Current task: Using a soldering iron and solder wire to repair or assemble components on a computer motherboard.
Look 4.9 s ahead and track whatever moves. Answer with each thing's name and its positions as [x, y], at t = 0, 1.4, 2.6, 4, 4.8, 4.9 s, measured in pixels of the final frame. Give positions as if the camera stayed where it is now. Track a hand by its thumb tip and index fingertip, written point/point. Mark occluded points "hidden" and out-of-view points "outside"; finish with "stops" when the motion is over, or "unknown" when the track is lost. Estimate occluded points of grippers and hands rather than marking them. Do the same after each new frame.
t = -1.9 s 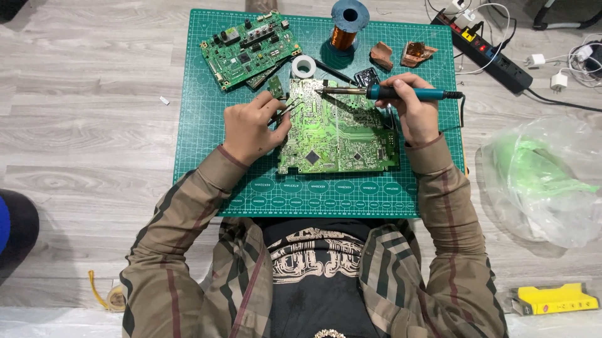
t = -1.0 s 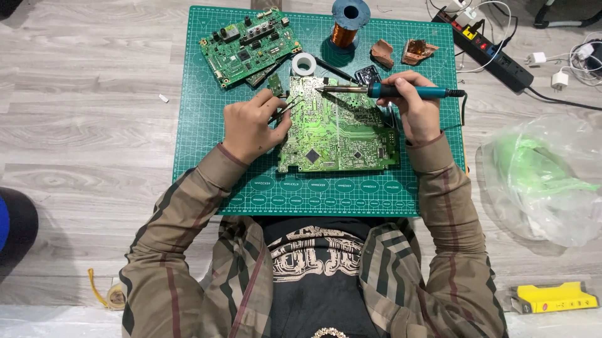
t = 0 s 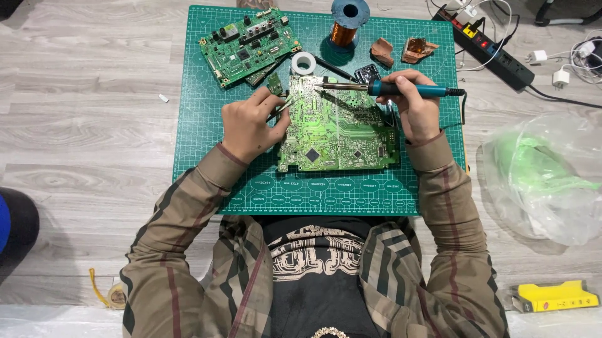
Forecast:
teal soldering iron: [386, 88] [365, 109] [360, 121] [357, 125] stops
metal tweezers: [281, 108] [266, 103] [262, 98] [268, 100] stops
left hand: [285, 106]/[280, 106] [272, 95]/[270, 96] [267, 90]/[264, 89] [275, 92]/[272, 91] stops
right hand: [401, 77]/[393, 81] [375, 109]/[370, 103] [374, 119]/[368, 114] [371, 124]/[365, 123] [368, 127]/[364, 125] [367, 127]/[363, 125]

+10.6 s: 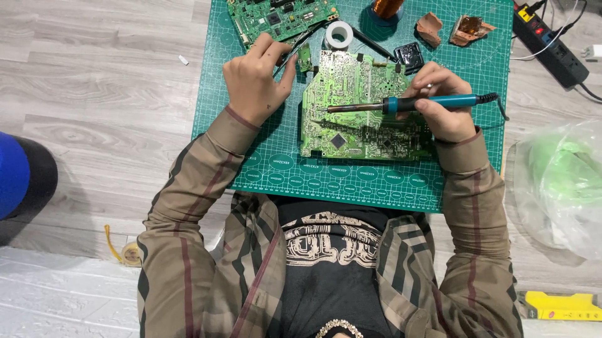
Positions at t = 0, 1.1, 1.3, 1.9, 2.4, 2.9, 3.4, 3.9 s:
teal soldering iron: [403, 104] [394, 113] [394, 113] [401, 109] [457, 83] [452, 85] [461, 80] [456, 86]
metal tweezers: [287, 59] [288, 63] [289, 63] [290, 63] [296, 65] [304, 67] [302, 65] [321, 117]
left hand: [290, 53]/[287, 51] [293, 55]/[290, 57] [294, 56]/[290, 57] [295, 57]/[291, 57] [300, 65]/[299, 58] [306, 69]/[303, 65] [305, 65]/[308, 57] [332, 111]/[330, 109]
right hand: [417, 103]/[419, 86] [407, 111]/[408, 98] [406, 111]/[408, 98] [415, 104]/[416, 88] [478, 69]/[476, 66] [471, 68]/[469, 65] [489, 54]/[486, 50] [479, 55]/[474, 51]

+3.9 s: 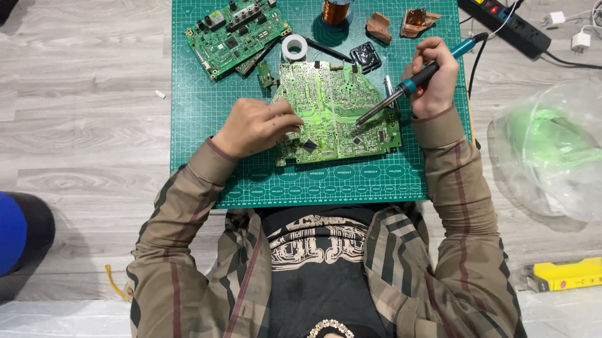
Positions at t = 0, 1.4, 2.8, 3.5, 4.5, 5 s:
teal soldering iron: [416, 81] [401, 90] [411, 86] [418, 84] [419, 86] [414, 84]
metal tweezers: [291, 130] [299, 129] [299, 123] [296, 114] stops
right hand: [430, 49]/[424, 47] [411, 61]/[405, 60] [428, 57]/[421, 54] [435, 58]/[429, 53] stops

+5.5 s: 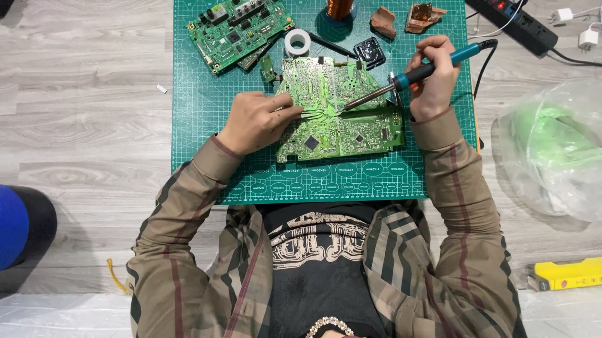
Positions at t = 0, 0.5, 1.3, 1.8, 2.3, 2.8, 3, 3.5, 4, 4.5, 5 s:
teal soldering iron: [410, 77] [404, 79] [403, 79] [403, 78] [408, 75] [401, 78] [403, 77] [407, 77] [401, 80] [395, 82] [408, 73]
metal tweezers: [300, 112] [299, 114] [300, 112] [296, 107] [297, 104] [297, 107] [296, 105] [296, 102] [296, 103] [296, 110] [289, 99]
left hand: [296, 111]/[299, 110] [294, 111]/[299, 111] [297, 112]/[300, 110] [293, 105]/[295, 105] [292, 104]/[293, 103] [295, 105]/[297, 105] [294, 104]/[296, 104] [294, 102]/[295, 101] [293, 101]/[296, 102] [295, 105]/[296, 103] [289, 97]/[290, 96]
right hand: [432, 47]/[423, 46] [424, 48]/[417, 46] [421, 51]/[413, 49] [422, 50]/[415, 47] [430, 50]/[421, 46] [420, 53]/[414, 50] [423, 51]/[415, 49] [428, 51]/[420, 48] [419, 54]/[412, 52] [411, 58]/[406, 56] [432, 51]/[424, 48]

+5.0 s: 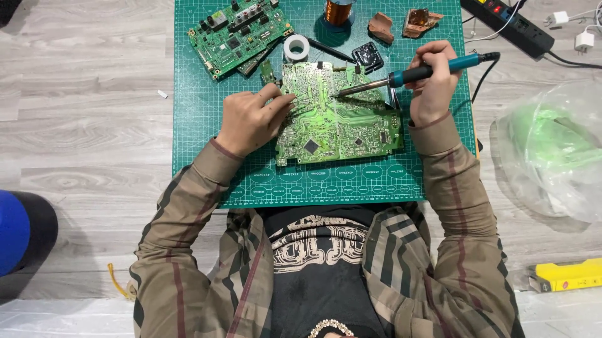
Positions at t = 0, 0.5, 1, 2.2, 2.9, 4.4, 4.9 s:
teal soldering iron: [407, 76] [409, 68] [406, 69] [396, 71] [393, 71] [389, 70] [385, 73]
metal tweezers: [290, 101] [287, 99] [282, 91] [280, 89] stops
left hand: [289, 100]/[291, 99] [287, 99]/[287, 97] [280, 89]/[278, 87] [276, 88]/[275, 84] stops
right hand: [430, 55]/[423, 52] [431, 52]/[425, 48] [429, 53]/[423, 49] [417, 54]/[411, 50] [414, 53]/[407, 49] [410, 54]/[405, 49] [403, 57]/[397, 53]

